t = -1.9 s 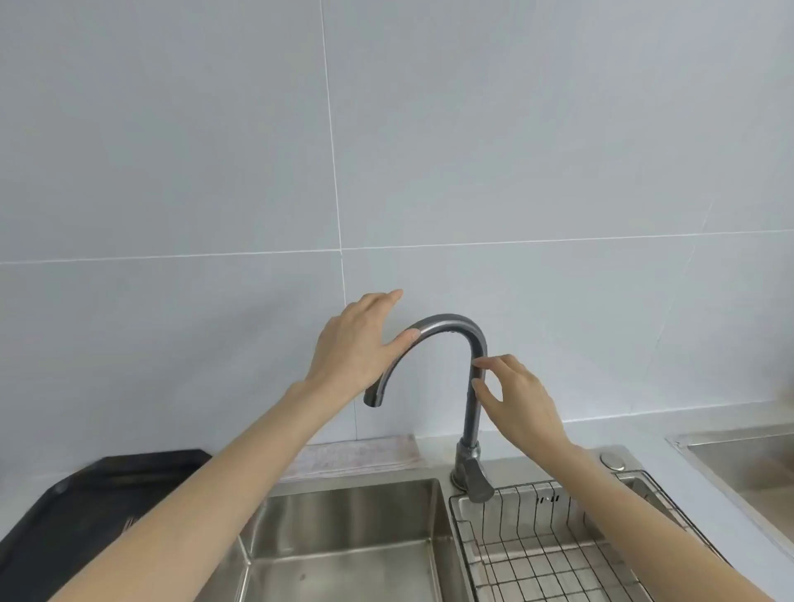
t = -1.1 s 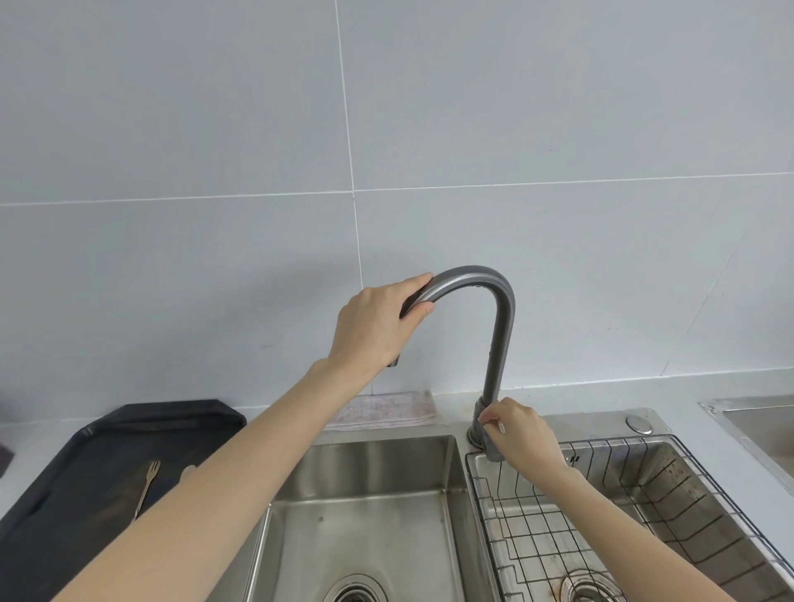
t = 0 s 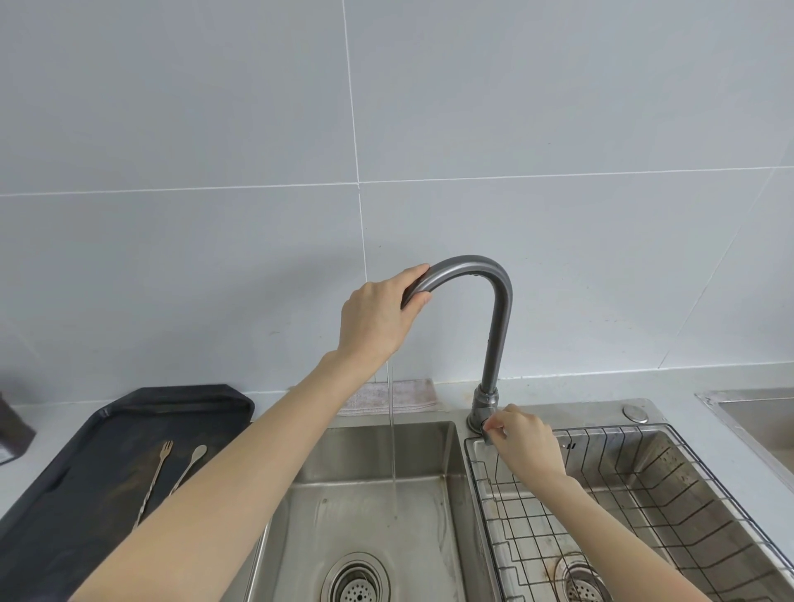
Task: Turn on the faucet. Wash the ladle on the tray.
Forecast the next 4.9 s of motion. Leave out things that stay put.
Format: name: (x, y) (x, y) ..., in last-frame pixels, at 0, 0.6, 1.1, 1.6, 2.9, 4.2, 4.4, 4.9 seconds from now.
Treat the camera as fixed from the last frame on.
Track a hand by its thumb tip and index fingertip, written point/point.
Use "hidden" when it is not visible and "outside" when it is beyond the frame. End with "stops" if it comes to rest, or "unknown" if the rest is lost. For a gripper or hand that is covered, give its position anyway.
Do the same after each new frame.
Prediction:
twisted metal bar spoon with fork end: (150, 492) (150, 492) (150, 492) (150, 492) (143, 536) (148, 538) (162, 532) (239, 516)
left hand: (428, 285)/(428, 257) (409, 344)/(388, 277) (353, 431)/(309, 340) (275, 471)/(241, 391) (150, 518)/(147, 518) (146, 520)/(141, 523) (157, 514)/(157, 512) (231, 509)/(238, 505)
right hand: (494, 420)/(485, 423) (452, 439)/(463, 387) (402, 481)/(427, 397) (329, 489)/(358, 415) (169, 509)/(175, 501) (147, 515)/(152, 512) (159, 504)/(163, 501) (240, 479)/(234, 485)

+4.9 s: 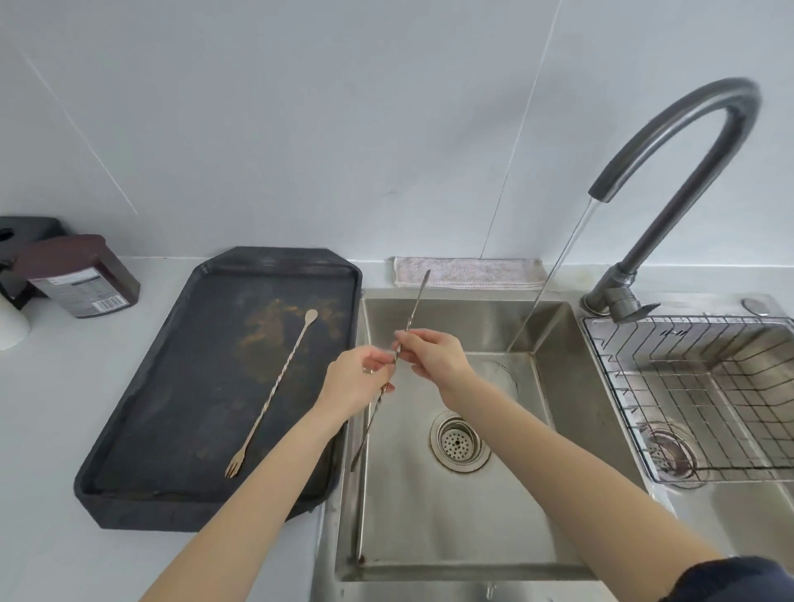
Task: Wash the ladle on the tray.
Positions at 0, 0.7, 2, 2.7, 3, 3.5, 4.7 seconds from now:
twisted metal bar spoon with fork end: (391, 369) (530, 357) (546, 319) (582, 333) (580, 331) (572, 316) (567, 280)
left hand: (393, 361)/(393, 358) (522, 360)/(529, 364) (558, 302)/(580, 302) (572, 239)/(581, 246) (579, 271)/(590, 279) (573, 273)/(586, 286) (567, 254)/(573, 260)
right hand: (396, 335)/(395, 340) (539, 296)/(526, 293) (554, 322)/(534, 323) (560, 371)/(562, 385) (558, 369)/(563, 387) (549, 349)/(544, 357) (541, 288)/(531, 296)

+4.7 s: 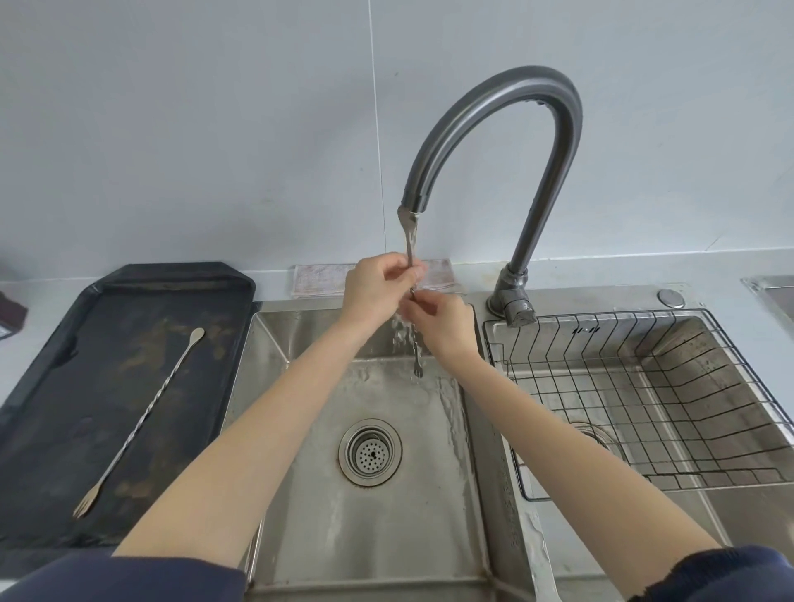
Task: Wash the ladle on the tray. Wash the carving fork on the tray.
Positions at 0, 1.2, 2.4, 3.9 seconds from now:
twisted metal bar spoon with fork end: (413, 294) (359, 316) (369, 418) (378, 422)
left hand: (417, 265)/(425, 270) (293, 311)/(299, 315) (320, 420)/(321, 420) (224, 405)/(214, 358)
right hand: (404, 300)/(398, 308) (433, 313)/(423, 311) (438, 408)/(430, 412) (273, 404)/(290, 367)

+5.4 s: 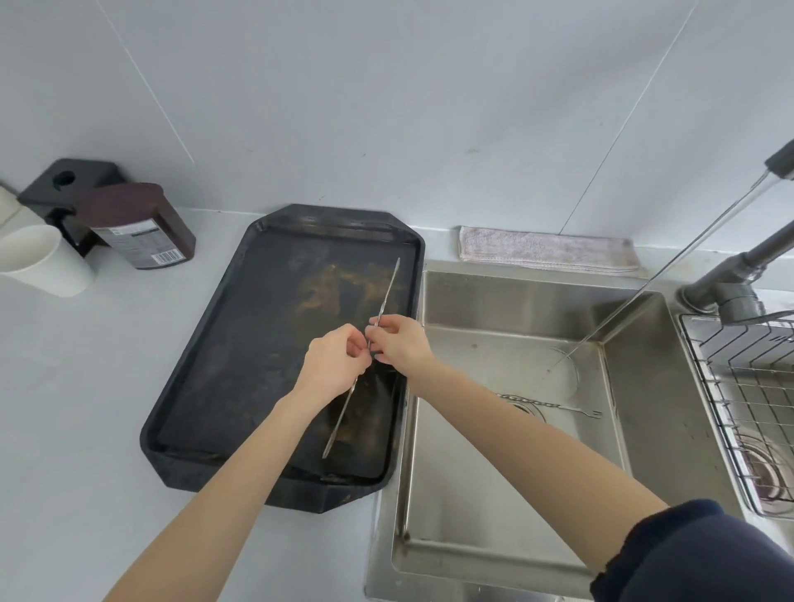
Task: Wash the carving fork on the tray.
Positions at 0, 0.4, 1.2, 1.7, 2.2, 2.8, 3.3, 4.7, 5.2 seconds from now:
twisted metal bar spoon with fork end: (363, 356) (444, 354) (641, 342) (630, 341) (635, 342) (662, 298) (675, 318) (676, 314) (676, 278)
left hand: (367, 346)/(365, 341) (451, 339)/(453, 338) (628, 336)/(633, 339) (625, 330)/(632, 334) (652, 320)/(660, 307) (678, 278)/(674, 288) (700, 224)/(718, 233) (700, 251)/(704, 262) (669, 231)/(674, 231)
right hand: (373, 330)/(371, 323) (455, 306)/(450, 315) (671, 244)/(669, 247) (647, 263)/(626, 264) (648, 268)/(630, 254) (630, 355)/(618, 366) (629, 379)/(611, 382) (633, 372)/(620, 379) (661, 326)/(649, 325)

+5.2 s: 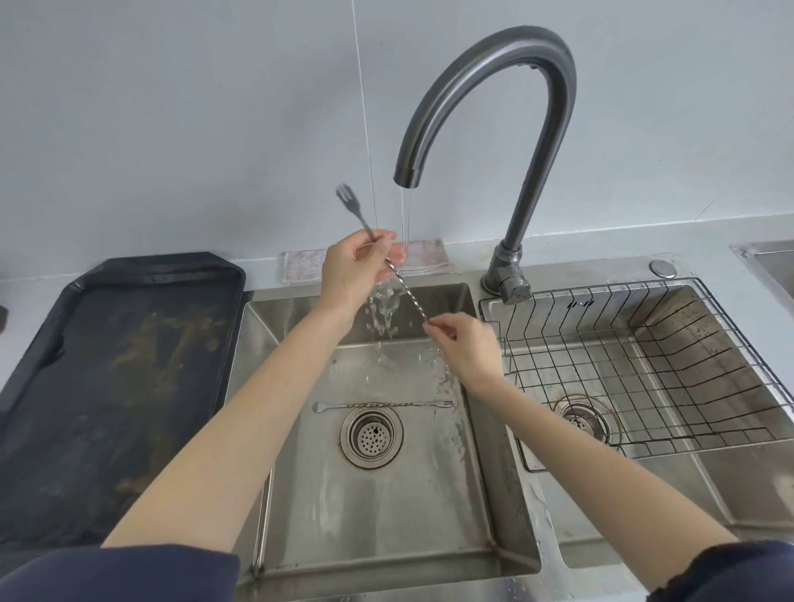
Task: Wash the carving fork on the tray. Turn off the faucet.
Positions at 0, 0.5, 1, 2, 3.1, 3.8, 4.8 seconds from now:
twisted metal bar spoon with fork end: (399, 278) (345, 261) (352, 306) (374, 430) (378, 441) stops
left hand: (385, 238)/(394, 236) (321, 254)/(328, 259) (290, 295)/(297, 300) (308, 438)/(308, 434) (333, 360)/(319, 340) (443, 142)/(428, 80) (427, 143)/(422, 88)
right hand: (426, 319)/(425, 318) (401, 248)/(393, 243) (420, 302)/(415, 299) (440, 425)/(439, 424) (434, 375)/(432, 354) (523, 293)/(513, 279) (520, 264)/(509, 262)

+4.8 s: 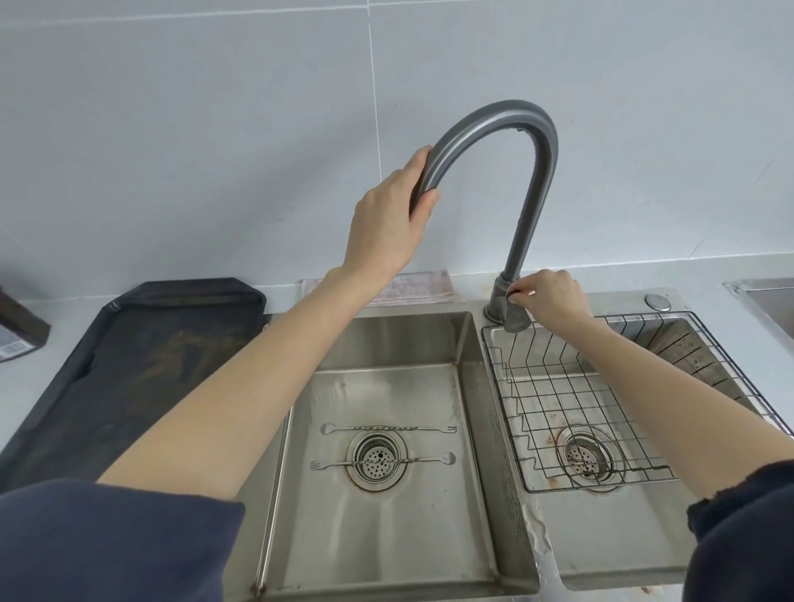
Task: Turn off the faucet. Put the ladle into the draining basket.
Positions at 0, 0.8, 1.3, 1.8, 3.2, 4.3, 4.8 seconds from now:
twisted metal bar spoon with fork end: (382, 462) (382, 462) (382, 451) (382, 461) (473, 397) (589, 377) (587, 386)
left hand: (431, 187)/(428, 143) (364, 355)/(366, 334) (364, 440)/(366, 434) (363, 455)/(365, 453) (450, 393)/(448, 390) (554, 373)/(558, 374) (553, 379)/(555, 381)
right hand: (517, 292)/(507, 290) (429, 381)/(420, 366) (421, 436)/(416, 433) (421, 453)/(413, 447) (530, 397)/(521, 393) (629, 374)/(619, 371) (627, 380)/(620, 380)

